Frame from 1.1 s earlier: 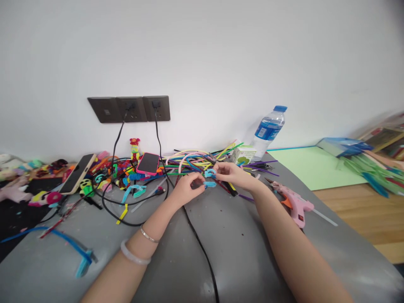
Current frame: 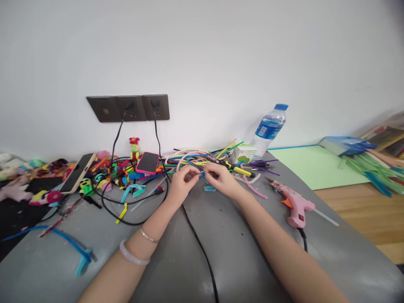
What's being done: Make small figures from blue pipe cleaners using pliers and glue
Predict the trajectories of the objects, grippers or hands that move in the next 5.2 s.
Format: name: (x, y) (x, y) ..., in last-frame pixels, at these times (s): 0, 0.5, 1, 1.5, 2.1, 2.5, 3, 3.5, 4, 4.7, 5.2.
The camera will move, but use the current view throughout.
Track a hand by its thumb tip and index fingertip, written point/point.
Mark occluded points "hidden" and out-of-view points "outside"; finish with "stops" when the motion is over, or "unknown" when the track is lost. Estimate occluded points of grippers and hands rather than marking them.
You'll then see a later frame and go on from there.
light blue pipe cleaner: (202, 174) (202, 173) (199, 171) (200, 171) (192, 167) (192, 167) (191, 167) stops
yellow and black pliers: (230, 170) (230, 170) (230, 170) (230, 170) (230, 170) (224, 167) (232, 148) (220, 159) (214, 178) (208, 186) (205, 186)
left hand: (199, 176)/(200, 175) (196, 176)/(198, 177) (199, 173)/(194, 167) (201, 172)/(196, 168) (192, 169)/(188, 168) (193, 169)/(188, 167) (192, 167)/(189, 166) (189, 167)/(187, 164) (187, 165)/(183, 164) (188, 167)/(189, 166) (192, 168)/(188, 164)
right hand: (205, 174)/(209, 179) (206, 172)/(210, 178) (200, 171)/(203, 176) (204, 170)/(206, 175) (225, 162)/(226, 157) (218, 172)/(218, 157) (240, 146)/(231, 137) (230, 149)/(213, 155) (218, 172)/(203, 178) (205, 192)/(192, 175) (198, 192)/(191, 179)

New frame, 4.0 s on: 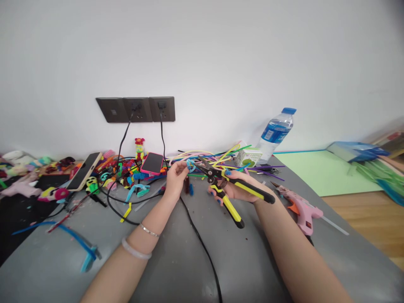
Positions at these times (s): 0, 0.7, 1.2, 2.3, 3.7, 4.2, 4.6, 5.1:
light blue pipe cleaner: (191, 165) (195, 167) (193, 167) (190, 167) (208, 170) (207, 171) (207, 169) (206, 175)
yellow and black pliers: (222, 181) (214, 189) (211, 188) (249, 162) (240, 178) stops
left hand: (191, 167)/(187, 166) (193, 169)/(194, 168) (197, 170)/(193, 165) (192, 165)/(196, 169) (205, 175)/(207, 172) (207, 177)/(206, 176) (204, 172)/(201, 175) (206, 174)/(205, 176)
right hand: (224, 175)/(208, 180) (210, 194)/(197, 177) (202, 194)/(196, 181) (240, 160)/(234, 152) (212, 165)/(215, 168) (207, 170)/(212, 174) (207, 170)/(208, 173) (209, 169)/(209, 170)

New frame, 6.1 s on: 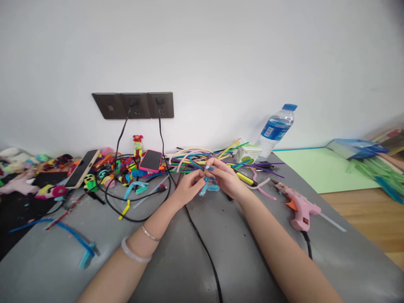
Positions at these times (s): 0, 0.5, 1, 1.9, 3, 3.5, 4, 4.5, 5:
light blue pipe cleaner: (205, 181) (202, 182) (199, 184) (208, 168) (199, 164) (198, 164) (198, 165) (196, 163) (189, 160)
yellow and black pliers: (239, 176) (239, 176) (239, 176) (223, 172) (232, 154) (238, 147) (226, 157) (227, 161) (211, 166)
left hand: (209, 178)/(205, 183) (204, 175)/(202, 185) (204, 173)/(192, 184) (200, 173)/(203, 172) (199, 169)/(197, 166) (198, 169)/(197, 165) (199, 170)/(197, 166) (197, 167)/(193, 166) (191, 163)/(188, 162)
right hand: (208, 168)/(209, 168) (208, 164)/(205, 167) (207, 164)/(213, 176) (219, 157)/(220, 156) (228, 153)/(232, 139) (238, 149)/(235, 138) (218, 158)/(213, 154) (221, 166)/(220, 159) (212, 172)/(211, 162)

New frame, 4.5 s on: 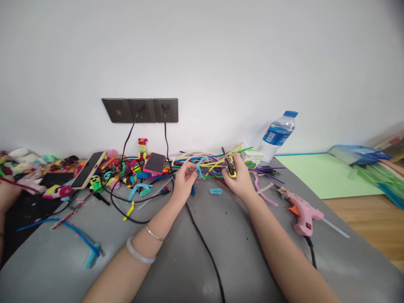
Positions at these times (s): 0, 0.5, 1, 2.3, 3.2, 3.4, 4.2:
light blue pipe cleaner: (199, 166) (193, 163) (199, 166) (198, 169) (202, 171) (204, 172) (202, 179)
yellow and black pliers: (230, 165) (214, 170) (213, 172) (224, 163) (234, 171) stops
left hand: (200, 170)/(196, 169) (195, 166)/(191, 165) (200, 170)/(196, 168) (199, 169)/(195, 168) (203, 174)/(199, 171) (204, 175)/(200, 173) (202, 174)/(198, 183)
right hand: (224, 170)/(223, 163) (215, 176)/(214, 166) (214, 177)/(213, 169) (221, 169)/(225, 162) (211, 169)/(208, 169) (208, 173)/(207, 174) (204, 179)/(204, 179)

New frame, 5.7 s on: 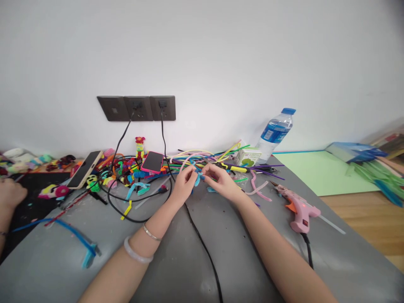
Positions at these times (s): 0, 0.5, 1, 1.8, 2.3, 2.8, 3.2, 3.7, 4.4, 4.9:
light blue pipe cleaner: (198, 178) (199, 181) (199, 180) (195, 169) (198, 166) (206, 180) (205, 177) (206, 183) stops
left hand: (200, 170)/(194, 179) (200, 174)/(194, 181) (199, 171)/(192, 179) (190, 163)/(188, 171) (190, 166)/(191, 171) (198, 174)/(198, 179) (198, 175)/(198, 180) (201, 172)/(196, 182) (202, 171)/(196, 182) (203, 170)/(199, 179)
right hand: (202, 176)/(202, 177) (205, 181)/(208, 186) (204, 183)/(209, 187) (206, 178)/(210, 181) (213, 163)/(206, 170) (201, 171)/(202, 172) (203, 168)/(205, 172) (202, 173)/(205, 177) (202, 175)/(207, 181) (201, 174)/(209, 183)

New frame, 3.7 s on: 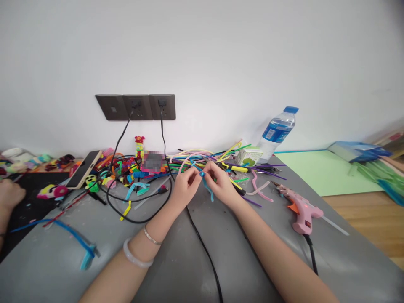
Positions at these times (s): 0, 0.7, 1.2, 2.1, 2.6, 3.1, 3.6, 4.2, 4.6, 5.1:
light blue pipe cleaner: (207, 183) (204, 186) (204, 185) (211, 184) (198, 183) (201, 184) (199, 183) (203, 184) (203, 184) (206, 184)

